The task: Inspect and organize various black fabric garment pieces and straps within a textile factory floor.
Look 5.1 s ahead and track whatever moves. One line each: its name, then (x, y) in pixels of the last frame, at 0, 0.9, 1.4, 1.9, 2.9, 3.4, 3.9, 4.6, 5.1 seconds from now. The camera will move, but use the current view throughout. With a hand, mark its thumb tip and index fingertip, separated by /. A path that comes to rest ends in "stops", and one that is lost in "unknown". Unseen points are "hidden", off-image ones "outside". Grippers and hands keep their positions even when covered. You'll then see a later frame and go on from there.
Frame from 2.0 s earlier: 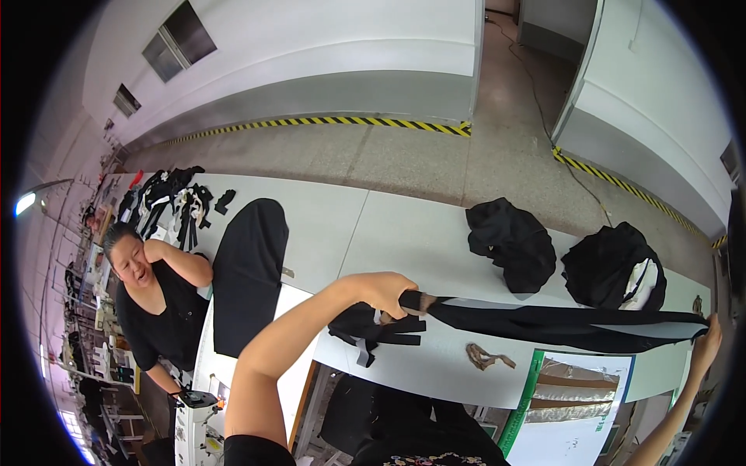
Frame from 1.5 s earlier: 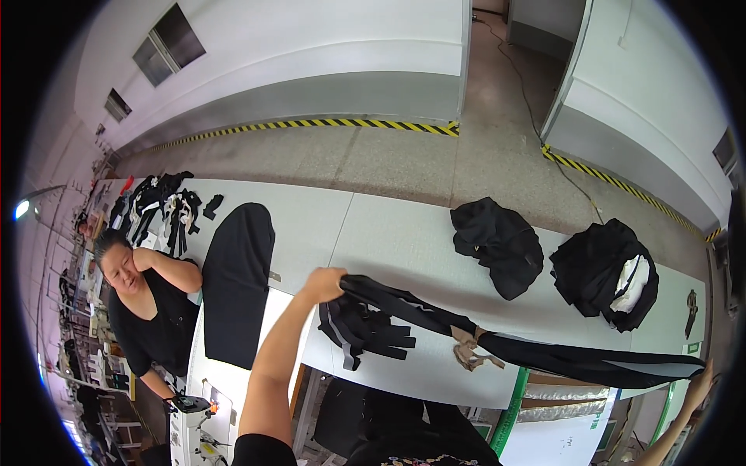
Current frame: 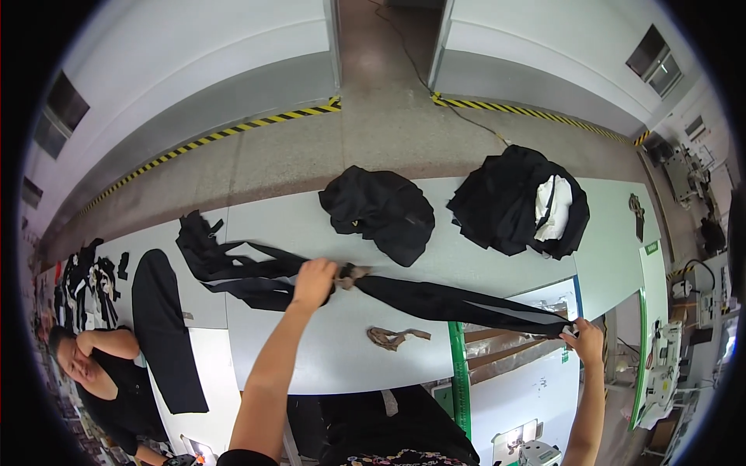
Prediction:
long bundle of black fabric straps: (367, 283) (327, 292) (331, 291) (333, 292) (308, 309) (307, 312) (310, 307) (260, 314) (243, 321)
brown fabric tie strip: (393, 338) (389, 335) (349, 332) (330, 340) stops
left hand: (331, 276)/(331, 271) (381, 356)/(387, 348) (379, 353)/(385, 339) (454, 350)/(459, 353) (350, 375)/(372, 368) (354, 386)/(373, 381) (344, 382)/(358, 389) (295, 347)/(313, 330) (354, 337)/(324, 302)
right hand: (563, 337)/(577, 327) (510, 342)/(517, 329) (505, 351)/(513, 338) (460, 364)/(466, 352) (372, 374)/(375, 365) (363, 370)/(366, 364) (357, 356)/(361, 350) (335, 343)/(332, 325) (292, 282)/(287, 321)

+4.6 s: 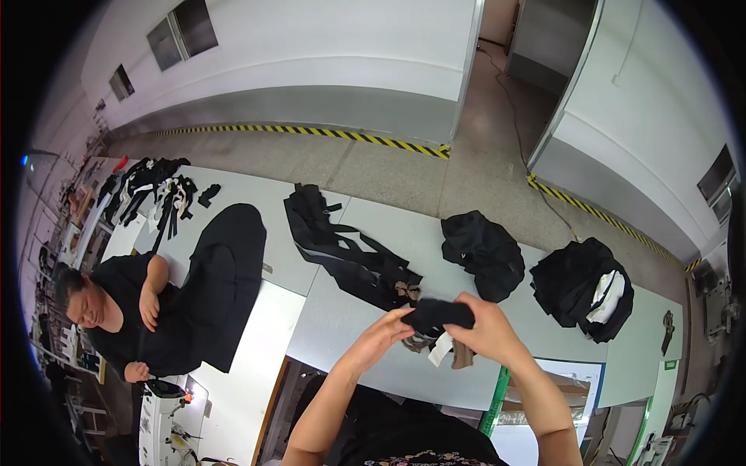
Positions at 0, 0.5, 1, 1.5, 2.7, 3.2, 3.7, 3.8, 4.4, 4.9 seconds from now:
long bundle of black fabric straps: (390, 288) (388, 284) (397, 288) (446, 292) (460, 322) (443, 315) stops
brown fabric tie strip: (407, 290) (407, 290) (407, 290) (407, 290) (407, 290) (407, 290) (436, 308) (434, 307) (432, 313) (436, 313)
left hand: (406, 326)/(422, 320) (468, 330)/(454, 296) (471, 329)/(475, 299) (452, 311)/(451, 301) (374, 274)/(372, 260) (422, 313)/(425, 303) (429, 312)/(429, 306) stops
right hand: (452, 330)/(455, 315) (475, 262)/(446, 292) (527, 205)/(493, 222) (713, 135)/(700, 113) (587, 405)/(588, 404) (433, 336)/(432, 333) (436, 323)/(430, 328) (417, 328)/(414, 335) (435, 325)/(434, 331) (439, 327)/(438, 333)

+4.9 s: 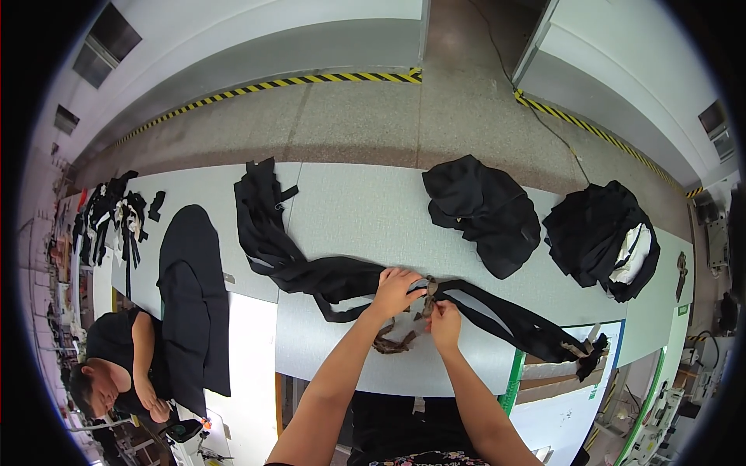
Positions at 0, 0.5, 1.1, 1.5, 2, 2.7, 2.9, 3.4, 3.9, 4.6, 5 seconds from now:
long bundle of black fabric straps: (443, 287) (443, 287) (444, 284) (436, 283) (422, 284) (433, 286) stops
brown fabric tie strip: (393, 345) (393, 345) (393, 345) (393, 345) (393, 345) (393, 345) (407, 364) outside hidden hidden hidden
brown fabric tie strip: (429, 297) (421, 309) (419, 307) (409, 309) (444, 285) (398, 311) (405, 357) outside hidden hidden hidden
left hand: (423, 292)/(419, 280) (423, 289)/(418, 278) (425, 290)/(419, 277) (424, 292)/(424, 277) (416, 289)/(421, 275) (397, 333)/(401, 319) (397, 351)/(406, 345) (372, 349)/(382, 335) (374, 349)/(372, 330) (387, 360)/(385, 341) (386, 358)/(384, 340)
right hand: (436, 302)/(436, 308) (411, 355)/(416, 355) (432, 293)/(438, 295) (434, 288)/(435, 290) (507, 272)/(505, 279) (380, 373)/(385, 362) (400, 400)/(404, 394) (466, 459)/(460, 461) outside outside outside

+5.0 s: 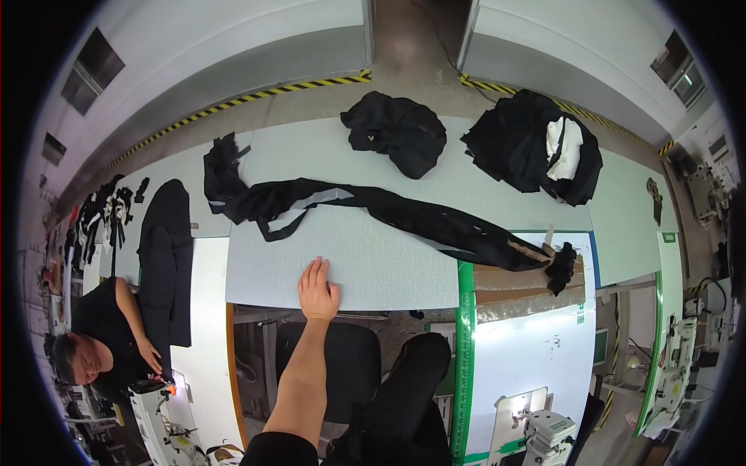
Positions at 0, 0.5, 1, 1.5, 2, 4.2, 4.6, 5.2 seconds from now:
long bundle of black fabric straps: (361, 197) (361, 197) (361, 197) (361, 197) (357, 206) (289, 141) (250, 167) (276, 205)
left hand: (332, 284)/(326, 263) (328, 286)/(324, 264) (326, 298)/(317, 275) (402, 241)/(405, 219) (303, 233)/(289, 228) (166, 98)/(171, 100) (215, 183)/(207, 174) (281, 244)/(279, 245)
right hand: outside (460, 462)/(465, 455) (523, 261)/(522, 253) (586, 146)/(583, 145) (521, 280)/(524, 252) unknown

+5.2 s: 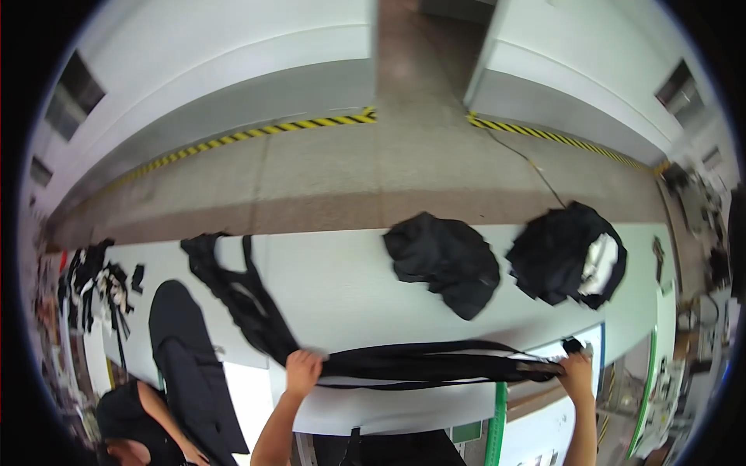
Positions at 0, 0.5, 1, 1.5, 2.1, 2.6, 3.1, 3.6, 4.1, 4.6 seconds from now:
long bundle of black fabric straps: (332, 365) (369, 377) (396, 380) (463, 313) stops
large tied bundle of black and white fabric pieces: (568, 255) (568, 255) (568, 255) (564, 255) (559, 261) (572, 274) (573, 284) stops
left hand: (318, 361)/(315, 360) (346, 364)/(348, 349) (333, 347)/(332, 345) (441, 327)/(443, 316) (480, 238)/(475, 225) (565, 300)/(572, 290) (558, 290)/(558, 285) (571, 306)/(577, 300) (575, 291)/(568, 287) (572, 290)/(562, 288)
right hand: (559, 373)/(558, 367) (529, 386)/(534, 372) (514, 367)/(520, 353) (602, 256)/(617, 246) (596, 280)/(601, 278) (602, 311)/(608, 310) (595, 323)/(604, 319) (588, 315)/(598, 311) (561, 320)/(573, 305) (616, 316)/(616, 314)

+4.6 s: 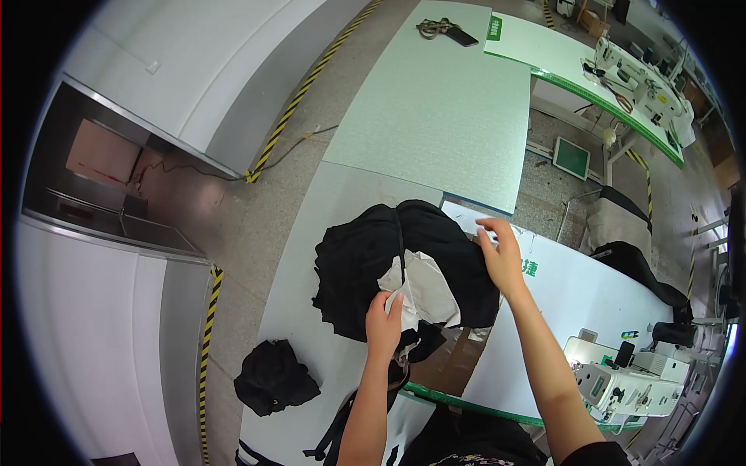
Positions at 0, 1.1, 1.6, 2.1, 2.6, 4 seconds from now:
large tied bundle of black and white fabric pieces: (406, 273) (380, 306) (405, 301) (417, 295) stops
right hand: (481, 234)/(481, 225) (423, 287)/(405, 279) (435, 355)/(445, 302) (444, 339)/(455, 299) (452, 313)/(451, 296) (454, 340)/(453, 306)

